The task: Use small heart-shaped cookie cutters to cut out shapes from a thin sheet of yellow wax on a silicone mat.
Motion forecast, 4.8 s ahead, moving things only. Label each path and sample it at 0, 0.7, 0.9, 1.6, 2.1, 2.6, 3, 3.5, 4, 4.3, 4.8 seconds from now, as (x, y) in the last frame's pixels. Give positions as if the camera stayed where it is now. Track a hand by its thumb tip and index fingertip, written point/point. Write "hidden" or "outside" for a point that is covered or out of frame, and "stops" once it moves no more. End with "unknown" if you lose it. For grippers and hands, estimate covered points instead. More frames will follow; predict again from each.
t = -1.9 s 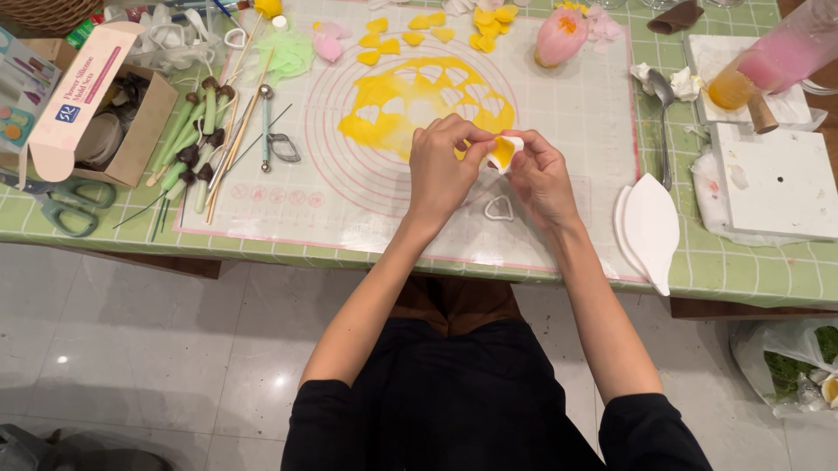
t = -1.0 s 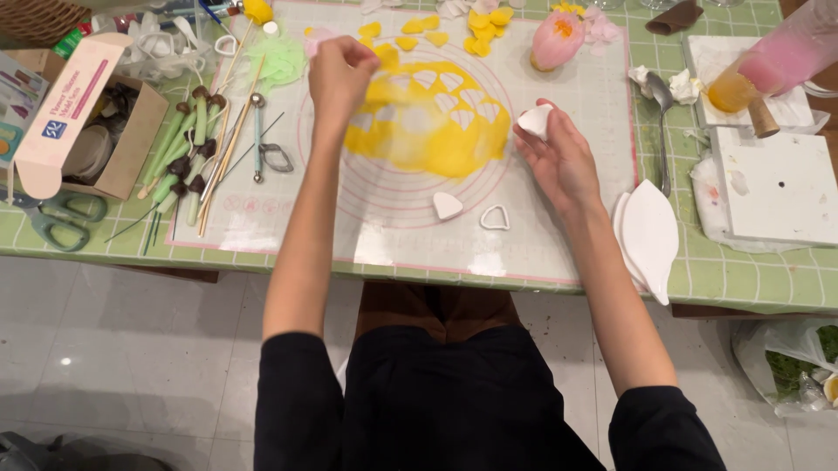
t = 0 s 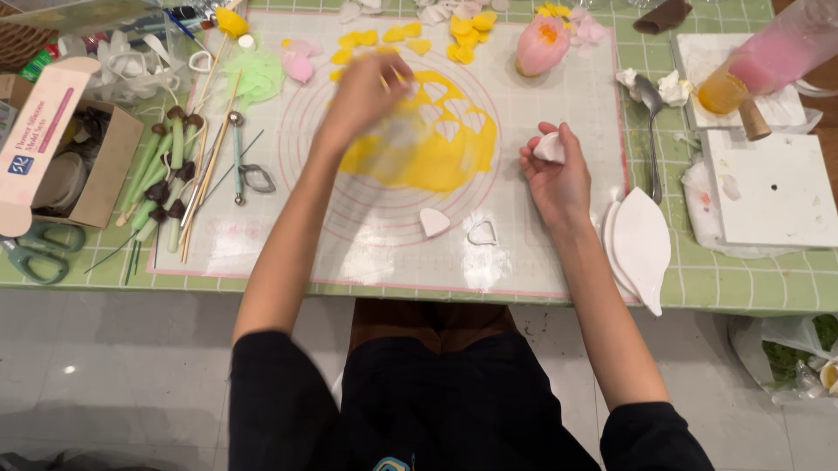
white heart-shaped cutter: (482, 233) (479, 200) (463, 154) (473, 142) (473, 139) (473, 144) stops
white concave petal mold half: (550, 148) (548, 159) (532, 166) (512, 145) hidden hidden hidden hidden (526, 159) stops
left hand: (406, 87)/(405, 76) (488, 227)/(479, 201) (469, 179)/(470, 147) (478, 160)/(477, 133) (478, 155)/(474, 135) (471, 156)/(465, 141) (466, 151)/(467, 138) (476, 167)/(468, 145) (479, 161)/(474, 137) (477, 165)/(480, 135) (467, 158)/(473, 151)
right hand: (567, 129)/(543, 127) (561, 137)/(544, 131) (529, 140)/(525, 149) (488, 155)/(487, 134) (486, 156)/(488, 137) (484, 158)/(488, 140) (487, 159)/(490, 141) (488, 163)/(488, 147) (497, 184)/(505, 140) stops

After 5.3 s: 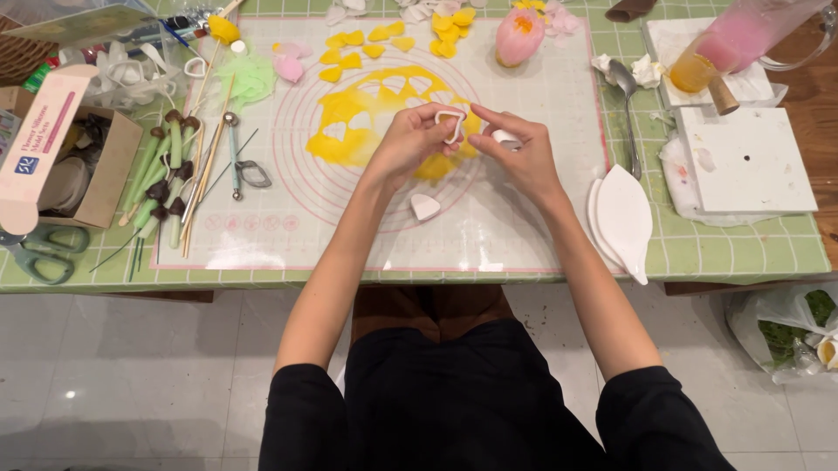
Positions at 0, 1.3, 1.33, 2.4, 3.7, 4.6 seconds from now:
white heart-shaped cutter: (449, 126) (457, 171) (458, 188) (470, 200) stops
white concave petal mold half: (505, 137) (524, 154) (524, 154) (478, 153) (489, 149) (482, 155)
white convex petal mold half: (424, 205) (424, 205) (424, 205) (424, 205) (429, 185) (479, 158)
yellow wax petal: (453, 127) (491, 129) (492, 129) (477, 154) (488, 148) hidden
left hand: (453, 121)/(463, 118) (451, 163)/(455, 158) (454, 173)/(456, 166) (474, 152)/(463, 152) (429, 204)/(432, 166) (487, 182)/(488, 126)
right hand: (473, 142)/(473, 106) (508, 133)/(500, 133) (508, 134)/(500, 134) (493, 145)/(471, 129) (519, 137)/(489, 129) (491, 152)/(478, 133)

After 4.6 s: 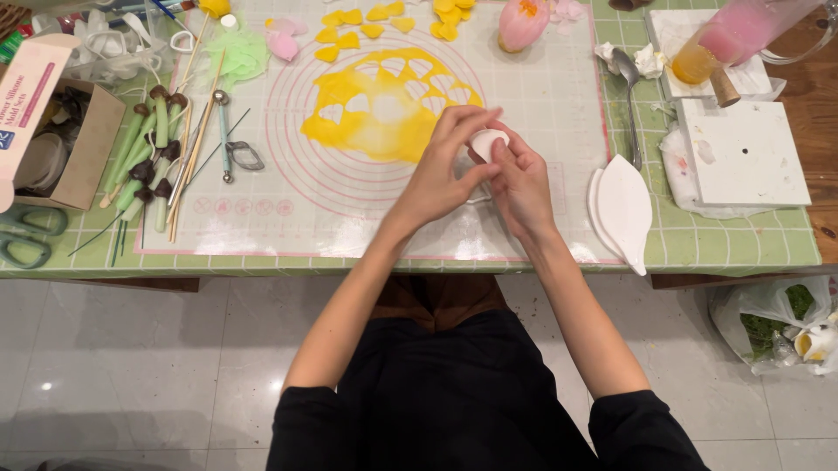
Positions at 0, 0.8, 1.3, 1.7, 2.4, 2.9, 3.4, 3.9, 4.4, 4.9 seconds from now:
white heart-shaped cutter: (477, 192) (477, 192) (477, 192) (477, 192) (477, 192) (477, 192) (477, 192) (477, 192) (442, 156) (406, 118)
white concave petal mold half: (491, 144) (483, 149) (491, 141) (489, 147) (505, 149) (504, 149) (538, 122) (540, 132) (537, 137) (517, 128)
white convex petal mold half: (486, 147) (483, 151) (489, 143) (479, 155) (453, 207) stops
yellow wax petal: hidden hidden hidden hidden (504, 149) (500, 149) (417, 26) (414, 46) stops
left hand: (496, 171)/(500, 113) (476, 149)/(479, 136) (489, 146)/(472, 111) (484, 165)/(474, 138) (478, 153)/(478, 136) (494, 141)/(492, 138) (410, 12)/(408, 12) (405, 76)/(404, 71) (494, 207)/(484, 179) (416, 136)/(409, 80)
right hand: (499, 141)/(485, 121) (490, 150)/(485, 135) (504, 141)/(492, 120) (506, 140)/(488, 126) (534, 137)/(504, 137) (530, 134)/(493, 137) (563, 108)/(530, 103) (561, 108)/(537, 115) (543, 113)/(529, 114) (486, 122)/(485, 115)

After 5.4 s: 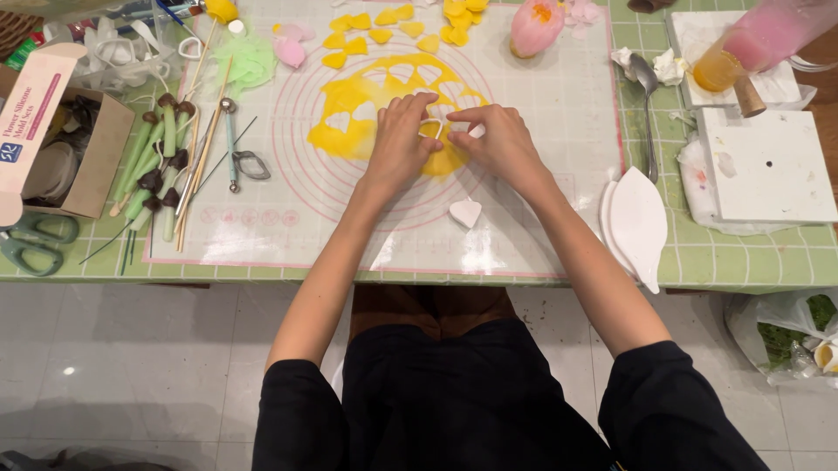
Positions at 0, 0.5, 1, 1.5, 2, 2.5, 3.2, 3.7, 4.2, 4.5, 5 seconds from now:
white heart-shaped cutter: (431, 128) (429, 129) (425, 136) (429, 135) (427, 135) (430, 136) (431, 139) (429, 137) (428, 141) (428, 137) (455, 129)
white concave petal mold half: (478, 131) hidden hidden hidden hidden hidden (522, 146) (526, 144) (526, 144) (526, 142) (511, 160)
left hand: (439, 146)/(435, 98) (436, 148)/(432, 95) (408, 144)/(419, 131) (413, 144)/(425, 122) (426, 137)/(416, 123) (428, 145)/(417, 129) (432, 152)/(428, 134) (433, 153)/(429, 130) (422, 155)/(432, 133) (420, 151)/(428, 137) (461, 131)/(473, 127)
right hand: (453, 138)/(451, 119) (439, 141)/(440, 123) (435, 146)/(438, 135) (437, 150)/(444, 133) (435, 148)/(441, 129) (437, 157)/(441, 130) (487, 158)/(503, 116) (492, 153)/(509, 116) (490, 155)/(507, 118) (491, 154)/(507, 119) (474, 159)/(477, 119)

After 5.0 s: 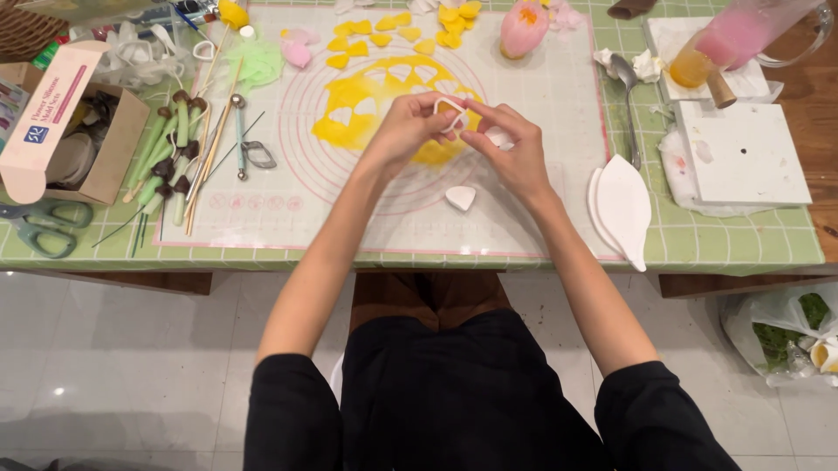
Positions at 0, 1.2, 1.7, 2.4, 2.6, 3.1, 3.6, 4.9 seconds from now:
white heart-shaped cutter: (448, 114) (459, 140) (473, 163) hidden hidden hidden (469, 180) (469, 180)
white concave petal mold half: (499, 137) (515, 151) (532, 154) (495, 150) (489, 151) (481, 152) (510, 149) (479, 150)
white convex petal mold half: (460, 198) (460, 198) (460, 198) (460, 198) (460, 198) (460, 198) (454, 193) (478, 154)
yellow wax petal: (452, 116) (472, 143) (498, 128) (496, 151) (489, 152) (485, 155) (511, 146) hidden
left hand: (453, 114)/(464, 111) (467, 131)/(479, 127) (475, 169)/(479, 148) (490, 150)/(486, 146) (486, 149)/(482, 142) (481, 149)/(472, 137) (469, 210)/(456, 169) (488, 160)/(468, 129)
right hand: (465, 138)/(467, 100) (483, 146)/(479, 144) (509, 136)/(502, 133) (514, 132)/(480, 131) (509, 134)/(477, 132) (502, 136)/(472, 135) (535, 132)/(506, 128) (493, 148)/(472, 136)

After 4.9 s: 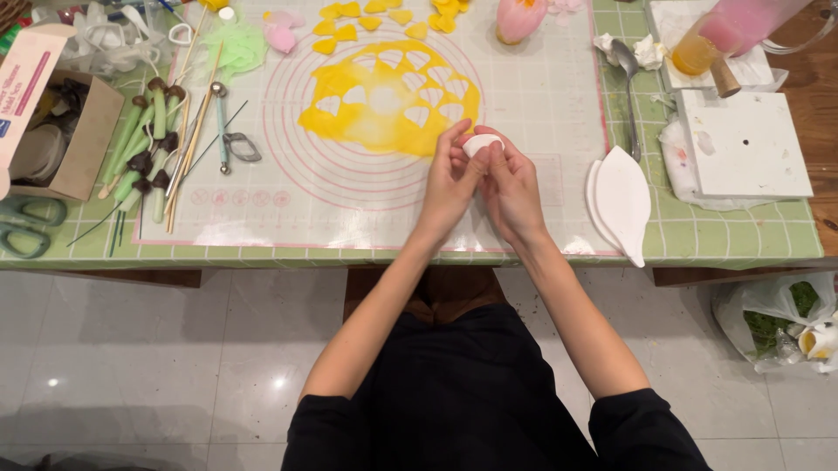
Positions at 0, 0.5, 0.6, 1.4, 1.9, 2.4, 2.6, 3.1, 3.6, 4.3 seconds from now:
white concave petal mold half: (482, 144) (484, 142) (483, 142) (484, 145) (486, 146) (504, 148) (505, 156) (508, 158) (503, 156) (517, 119)
white convex petal mold half: (481, 147) (484, 145) (482, 145) (478, 145) (466, 140) hidden hidden hidden hidden (429, 195)
yellow wax petal: hidden hidden hidden hidden (485, 145) (504, 147) (502, 156) (506, 158) (500, 155) (378, 42)
left hand: (491, 154)/(471, 121) (482, 146)/(480, 130) (480, 147)/(477, 131) (486, 165)/(468, 116) (476, 165)/(461, 132) (463, 180)/(455, 156) (488, 152)/(488, 131) (494, 159)/(502, 143) (494, 153)/(493, 142) (375, 33)/(368, 6)
right hand: (497, 142)/(475, 129) (493, 137)/(479, 128) (491, 137)/(475, 132) (495, 130)/(471, 120) (500, 139)/(478, 126) (532, 137)/(498, 129) (528, 148)/(501, 139) (529, 152)/(499, 142) (521, 148)/(490, 137) (544, 107)/(509, 105)

